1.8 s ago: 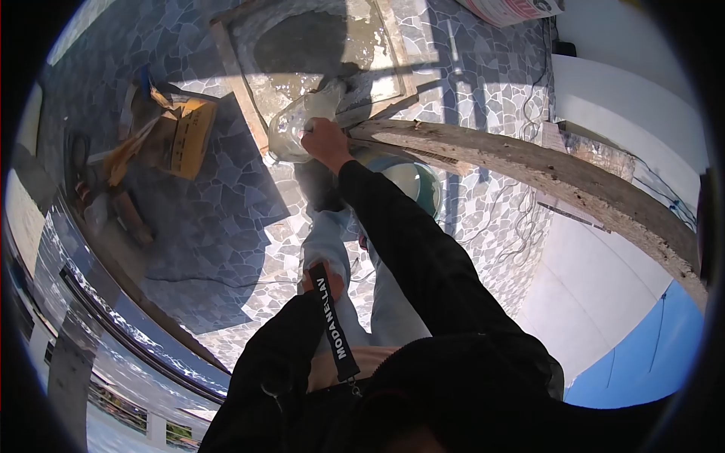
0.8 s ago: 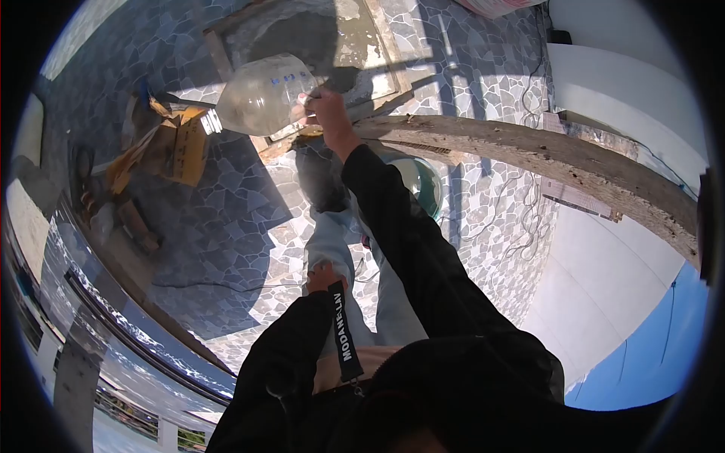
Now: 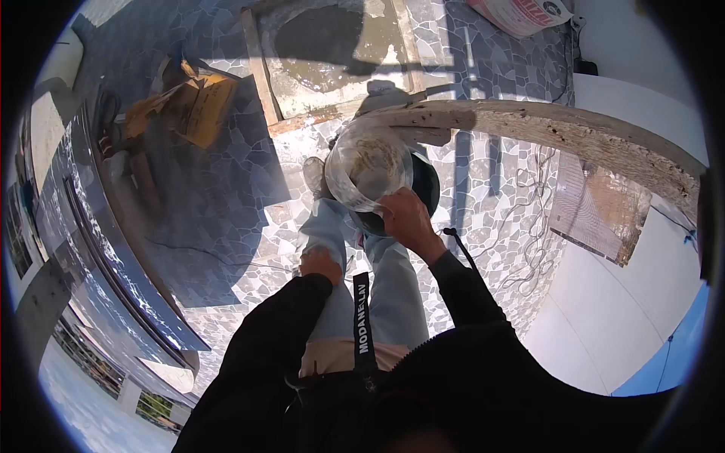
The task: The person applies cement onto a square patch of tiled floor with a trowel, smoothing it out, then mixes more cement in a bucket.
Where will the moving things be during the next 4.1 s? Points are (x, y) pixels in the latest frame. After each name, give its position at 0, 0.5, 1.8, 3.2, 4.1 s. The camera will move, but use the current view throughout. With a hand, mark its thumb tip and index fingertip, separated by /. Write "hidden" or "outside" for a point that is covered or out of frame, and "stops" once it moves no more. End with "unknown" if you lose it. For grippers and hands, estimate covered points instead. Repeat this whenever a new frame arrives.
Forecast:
cut clear plastic bottle scoop: (368, 168) (399, 194) (385, 177) (343, 160) (315, 101)
left hand: (336, 265)/(325, 251) (358, 280)/(347, 266) (391, 201)/(390, 202) (323, 198)/(318, 185) (301, 188)/(293, 180)
right hand: (384, 208)/(381, 203) (409, 211)/(409, 208) (386, 183)/(389, 179) (357, 217)/(346, 209) (329, 123)/(328, 118)

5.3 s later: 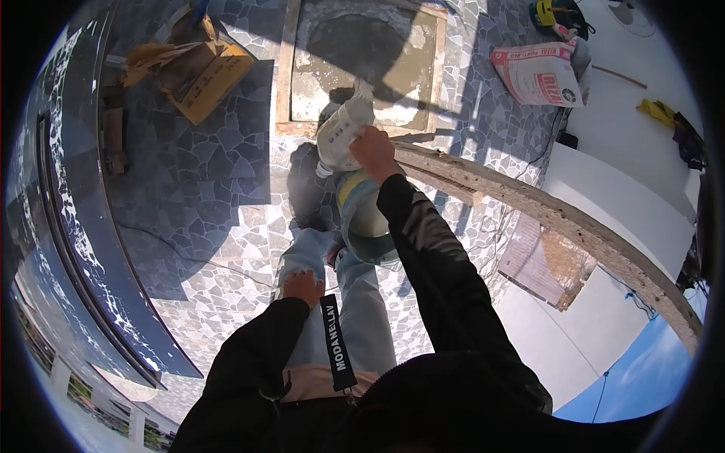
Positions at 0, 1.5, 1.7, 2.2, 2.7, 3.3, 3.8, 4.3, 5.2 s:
cut clear plastic bottle scoop: (343, 134) (340, 87) (345, 107) (392, 213) (390, 207) (385, 220) stops
left hand: (320, 282)/(310, 278) (326, 287)/(313, 280) (327, 288)/(315, 281) (344, 291)/(338, 281) (385, 270)/(382, 262) (348, 333)/(333, 324) (404, 316)/(387, 314) (531, 237)/(509, 228) (559, 55)/(536, 55)
right hand: (357, 140)/(360, 134) (390, 115)/(383, 112) (381, 144)/(379, 141) (413, 262)/(412, 259) (416, 260)/(415, 253) (498, 334)/(490, 320) (498, 320)/(496, 318) (534, 297)/(535, 286) (619, 72)/(614, 69)

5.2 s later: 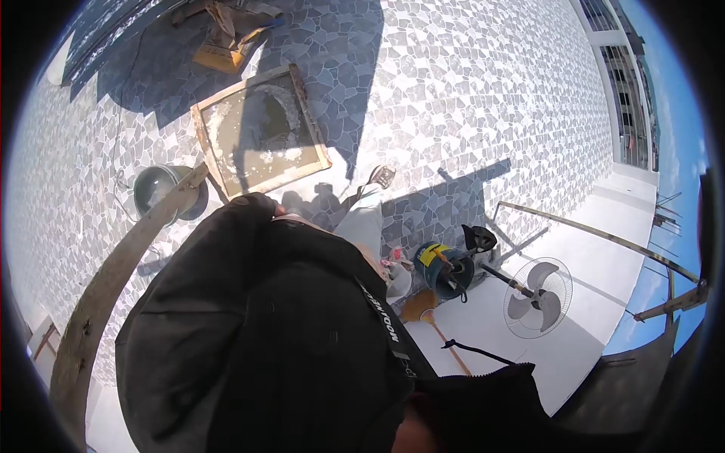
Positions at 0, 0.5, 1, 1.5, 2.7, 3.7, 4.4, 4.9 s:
blue-handled trowel: (267, 22) (267, 22) (267, 22) (267, 22) (284, 11) (290, 129) (284, 104) (278, 94)
left hand: (287, 206)/(279, 196) (355, 136)/(341, 133) (395, 65)/(392, 68) (342, 46)/(343, 50) (326, 74)/(320, 80) (329, 56)/(329, 57) (333, 51)/(333, 52) (332, 50)/(332, 51)
right hand: (399, 312)/(400, 307) (517, 78)/(512, 76) (383, 1)/(380, 4) (288, 10)/(289, 8) (288, 13)/(289, 11) (287, 118)/(281, 119) (277, 95)/(274, 102) (267, 81)/(267, 88)

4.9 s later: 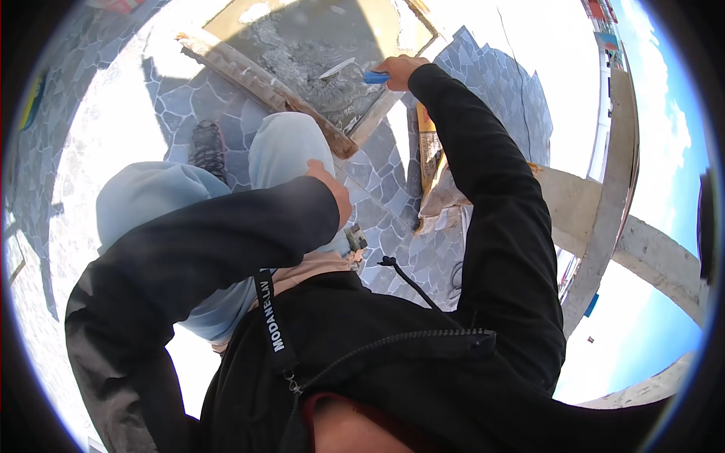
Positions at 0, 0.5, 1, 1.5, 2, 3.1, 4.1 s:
blue-handled trowel: (353, 70) (378, 71) (389, 64) (409, 37) (398, 11) outside outside
left hand: (327, 212)/(323, 211) (325, 210)/(322, 208) (327, 203)/(326, 200) (330, 197)/(328, 192) (337, 184)/(329, 171) (330, 166)/(327, 153) (353, 180)/(350, 174)
right hand: (393, 82)/(380, 74) (418, 78)/(405, 71) (419, 66)/(420, 61) (432, 37)/(438, 32) (418, 4)/(422, 2) outside outside

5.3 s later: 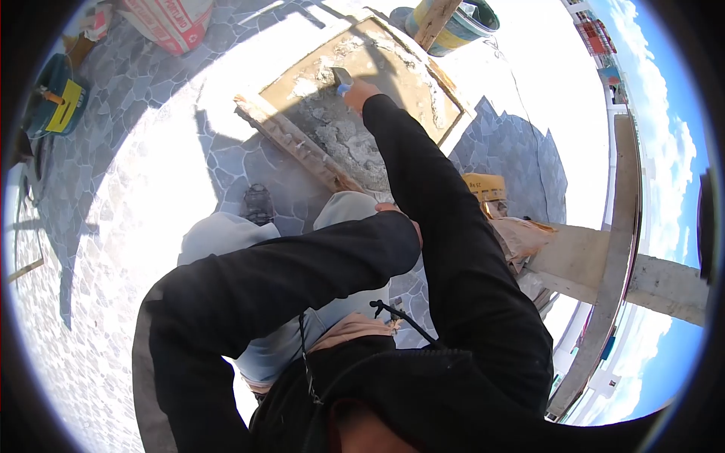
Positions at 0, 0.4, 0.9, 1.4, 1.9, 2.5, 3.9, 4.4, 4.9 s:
blue-handled trowel: (342, 80) (346, 102) (389, 106) (413, 92) (414, 120) (440, 164) (466, 164) (460, 150) (454, 123)
left hand: (399, 247)/(396, 245) (394, 254)/(394, 250) (389, 253)/(391, 247) (383, 251)/(385, 241) (381, 267)/(386, 256) (374, 273)/(378, 261) (380, 263)/(381, 255) (391, 256)/(389, 254) (390, 254)/(390, 250)
right hand: (344, 95)/(353, 102) (360, 121)/(363, 121) (387, 114)/(389, 125) (418, 120)/(425, 130) (415, 153)/(423, 158) (442, 199)/(447, 193) (491, 183)/(488, 172) (493, 170)/(484, 160) (476, 146)/(478, 140)

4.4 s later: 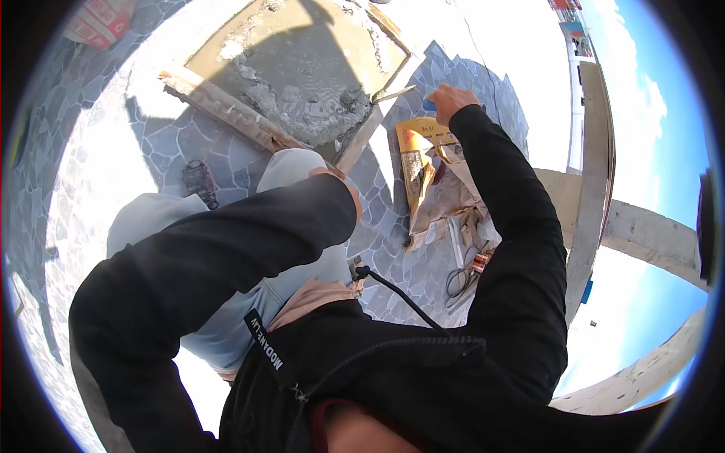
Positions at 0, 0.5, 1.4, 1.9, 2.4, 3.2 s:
blue-handled trowel: (406, 92) (398, 64) (340, 46) (377, 39) (403, 53) (392, 166)
left hand: (333, 216)/(332, 213) (332, 213)/(332, 208) (331, 216)/(333, 210) (330, 221)/(332, 204) (335, 226)/(340, 206) (336, 236)/(344, 217)
right hand: (445, 110)/(434, 100) (425, 86)/(426, 80) (354, 71)/(366, 69) (354, 72)/(367, 73) (373, 80)/(384, 85) (374, 183)/(374, 188)

